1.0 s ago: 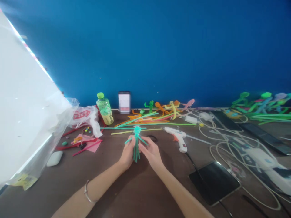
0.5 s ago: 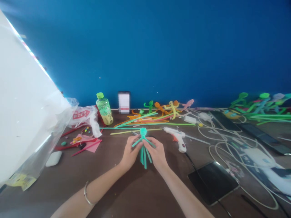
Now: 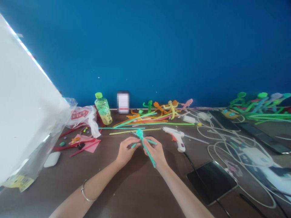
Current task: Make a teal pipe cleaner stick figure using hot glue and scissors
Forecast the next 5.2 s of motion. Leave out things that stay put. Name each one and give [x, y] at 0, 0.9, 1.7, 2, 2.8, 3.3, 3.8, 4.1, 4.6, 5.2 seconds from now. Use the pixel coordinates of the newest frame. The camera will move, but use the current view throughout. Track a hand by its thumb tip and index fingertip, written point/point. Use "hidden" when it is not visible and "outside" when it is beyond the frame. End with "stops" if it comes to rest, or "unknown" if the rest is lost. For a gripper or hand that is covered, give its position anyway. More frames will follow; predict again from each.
teal pipe cleaner stick figure: [143, 141] [141, 142] [139, 143] [139, 144] [132, 135] [131, 136] [131, 138] [131, 138] [127, 135] [123, 129]
left hand: [140, 144]/[141, 141] [142, 144]/[144, 140] [139, 140]/[141, 145] [138, 140]/[139, 147] [133, 136]/[133, 140] [133, 137]/[132, 142] [133, 138]/[132, 143] [132, 138]/[132, 144] [128, 135]/[128, 138] [124, 131]/[128, 131]
right hand: [143, 139]/[143, 140] [142, 141]/[142, 141] [142, 144]/[140, 143] [143, 145]/[139, 143] [162, 149]/[168, 151] [168, 153]/[175, 165] [162, 131]/[170, 140] [160, 135]/[166, 142] [136, 132]/[139, 125] [135, 135]/[136, 131]

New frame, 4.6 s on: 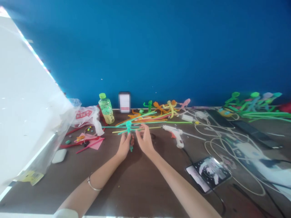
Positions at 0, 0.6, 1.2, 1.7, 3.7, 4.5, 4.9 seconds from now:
teal pipe cleaner stick figure: [129, 133] [126, 128] [120, 123] [130, 124] [113, 126] [126, 129] [129, 130]
long teal pipe cleaner: [137, 118] [137, 118] [137, 118] [137, 118] [136, 117] [161, 126] [157, 140]
left hand: [131, 133]/[130, 135] [127, 129]/[130, 129] [123, 127]/[124, 128] [130, 129]/[131, 131] [116, 127]/[119, 128] [127, 129]/[130, 134] [129, 130]/[133, 135]
right hand: [138, 130]/[141, 124] [137, 133]/[138, 129] [137, 131]/[136, 130] [139, 129]/[136, 128] [132, 121]/[129, 122] [140, 122]/[134, 120] [142, 134]/[138, 132]

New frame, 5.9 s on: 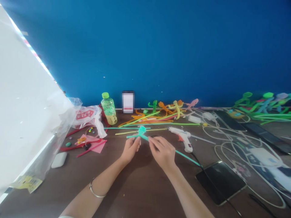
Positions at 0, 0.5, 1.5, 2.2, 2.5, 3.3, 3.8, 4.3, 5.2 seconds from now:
teal pipe cleaner stick figure: [140, 137] [139, 138] [140, 139] [138, 140] [142, 144] [141, 141] [139, 141] [138, 139] [143, 141]
long teal pipe cleaner: [170, 149] [170, 149] [170, 149] [168, 148] [173, 149] [174, 127] [180, 145] [169, 158] [179, 148]
left hand: [140, 137]/[140, 145] [139, 138]/[139, 137] [139, 138]/[140, 141] [137, 136]/[136, 141] [141, 139]/[141, 144] [145, 140]/[144, 146] [140, 137]/[138, 141] [138, 135]/[137, 138] [143, 138]/[142, 142]
right hand: [152, 141]/[147, 139] [150, 144]/[147, 142] [150, 143]/[148, 142] [149, 143]/[146, 144] [151, 143]/[149, 146] [146, 138]/[146, 140] [147, 142]/[143, 143] [149, 145]/[145, 142] [154, 135]/[152, 137]

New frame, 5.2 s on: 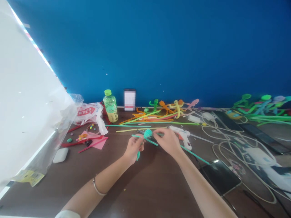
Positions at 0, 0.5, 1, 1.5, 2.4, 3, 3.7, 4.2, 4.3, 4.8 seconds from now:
long teal pipe cleaner: [180, 145] [151, 137] [152, 137] [172, 147] [172, 145] [171, 155] [172, 142] [180, 137] [176, 141] [165, 145]
right hand: [155, 133]/[153, 135] [150, 133]/[149, 133] [150, 135]/[149, 136] [147, 144]/[140, 141] [152, 136]/[151, 137] [149, 145]/[141, 141] [153, 139]/[151, 141] [155, 133]/[153, 136] [153, 134]/[151, 136] [147, 144]/[142, 146]

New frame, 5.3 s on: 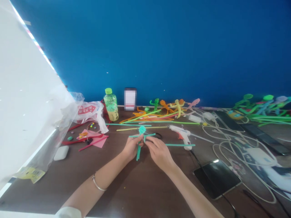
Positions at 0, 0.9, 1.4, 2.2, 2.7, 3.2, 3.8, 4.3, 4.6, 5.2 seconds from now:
long teal pipe cleaner: [168, 145] [170, 142] [174, 139] [169, 147] [174, 141] [165, 146] [171, 144] [169, 146] [173, 137] [164, 144]
left hand: [144, 135]/[142, 140] [146, 137]/[145, 142] [147, 138]/[146, 140] [144, 135]/[142, 138] [146, 138]/[145, 139] [145, 137]/[145, 138] [144, 135]/[143, 135] [144, 135]/[142, 134] [147, 139]/[146, 136] [147, 138]/[145, 136]
right hand: [150, 144]/[144, 143] [154, 138]/[150, 139] [155, 136]/[152, 139] [152, 141]/[148, 141] [154, 135]/[153, 137] [151, 139]/[149, 141] [154, 143]/[147, 142] [153, 143]/[146, 141] [155, 135]/[153, 137] [151, 138]/[149, 140]

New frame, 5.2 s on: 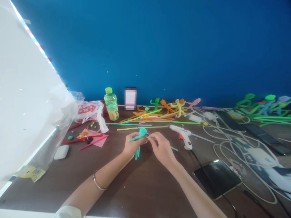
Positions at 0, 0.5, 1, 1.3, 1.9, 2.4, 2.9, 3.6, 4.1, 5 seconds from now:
long teal pipe cleaner: [164, 144] [167, 143] [173, 137] [168, 142] [172, 145] [168, 146] [168, 146] [167, 140] [166, 135] [168, 140]

